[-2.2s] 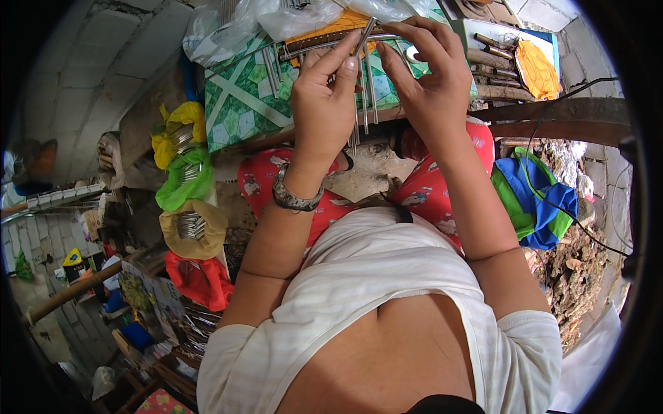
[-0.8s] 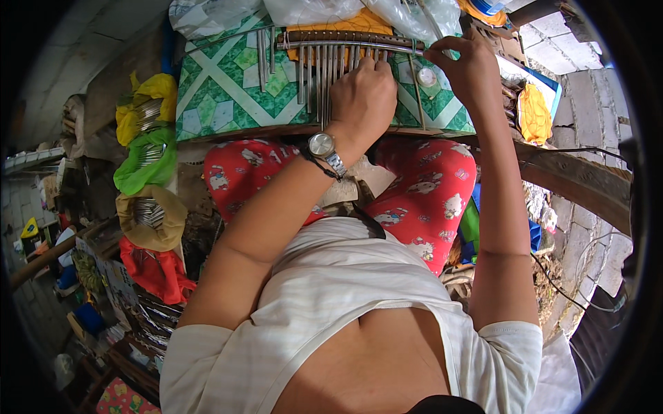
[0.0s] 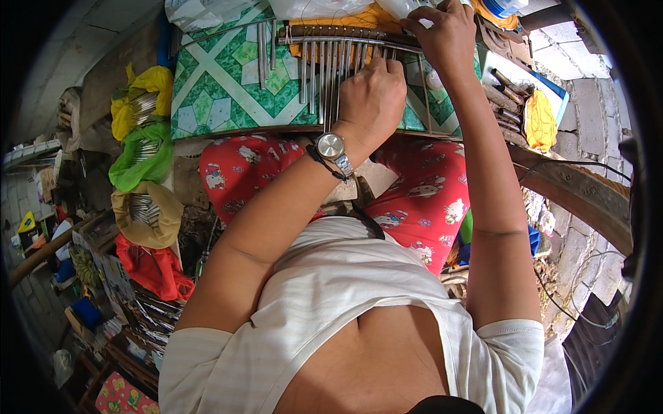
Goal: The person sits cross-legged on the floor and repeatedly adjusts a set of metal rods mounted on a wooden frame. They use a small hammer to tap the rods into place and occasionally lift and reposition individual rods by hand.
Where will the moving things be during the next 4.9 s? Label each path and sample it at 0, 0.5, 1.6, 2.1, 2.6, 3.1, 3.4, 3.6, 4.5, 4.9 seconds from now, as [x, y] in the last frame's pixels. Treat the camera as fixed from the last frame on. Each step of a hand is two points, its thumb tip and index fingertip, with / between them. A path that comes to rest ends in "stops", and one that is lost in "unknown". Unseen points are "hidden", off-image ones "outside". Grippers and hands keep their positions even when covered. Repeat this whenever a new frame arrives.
long thin wooden stick: hidden hidden hidden hidden [454, 44] [477, 97] stops
left hand: [396, 78]/[387, 77] [396, 73]/[391, 49] [395, 74]/[390, 46] [400, 73]/[393, 44] [398, 72]/[393, 45] [394, 77]/[390, 51] stops
right hand: [412, 25]/[417, 18] [407, 21]/[411, 14] [408, 25]/[404, 16] [377, 0]/outside [422, 36]/[424, 33] [410, 46]/[414, 42] stops

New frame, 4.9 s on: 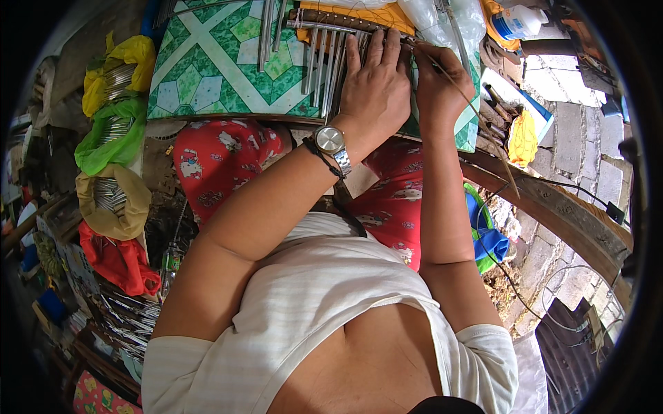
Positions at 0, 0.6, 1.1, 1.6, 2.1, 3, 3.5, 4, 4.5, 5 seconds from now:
long thin wooden stick: [473, 110] [477, 107] [476, 108] [476, 44] [503, 68] hidden hidden hidden [387, 5] [539, 100]
left hand: [402, 78]/[395, 56] [402, 76]/[399, 52] stops
right hand: [419, 49]/[422, 44] [421, 49]/[422, 44] [420, 48]/[421, 44] [418, 36]/[419, 31] [432, 35]/[432, 29] [417, 34]/[418, 27] [417, 11]/[420, 7] [417, 29]/[419, 21] [407, 15]/[411, 10] [462, 39]/[458, 27]

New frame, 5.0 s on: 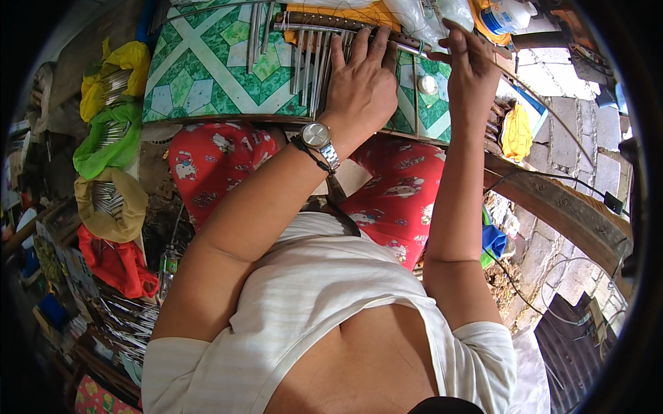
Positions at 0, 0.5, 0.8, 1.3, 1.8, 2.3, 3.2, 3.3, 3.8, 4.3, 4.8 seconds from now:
long thin wooden stick: [528, 90] [468, 109] [462, 107] [461, 107] [456, 108] [463, 106] [447, 111] [443, 114] [459, 104] [459, 105] [474, 68]
right hand: [448, 34]/[444, 22] [415, 52]/[416, 46] [413, 52]/[413, 46] [412, 51]/[410, 45] [407, 50]/[405, 44] [412, 51]/[412, 45] [406, 51]/[401, 44] [405, 52]/[400, 44] [409, 50]/[408, 41] [409, 49]/[408, 42] [404, 38]/[404, 32]

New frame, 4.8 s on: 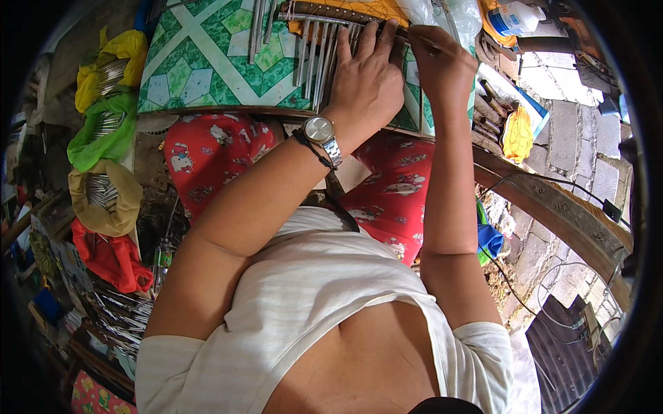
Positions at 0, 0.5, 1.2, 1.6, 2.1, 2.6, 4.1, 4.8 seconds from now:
long thin wooden stick: [482, 68] [490, 8] [498, 27] [496, 20] [511, 18] [509, 24] [491, 13] [501, 6]
right hand: [412, 34]/[412, 28] [415, 26]/[415, 25] [417, 29]/[414, 21] [414, 27]/[411, 20] [432, 20]/[431, 17] [420, 26]/[418, 20] [405, 23]/[405, 19] [414, 20]/[419, 18]

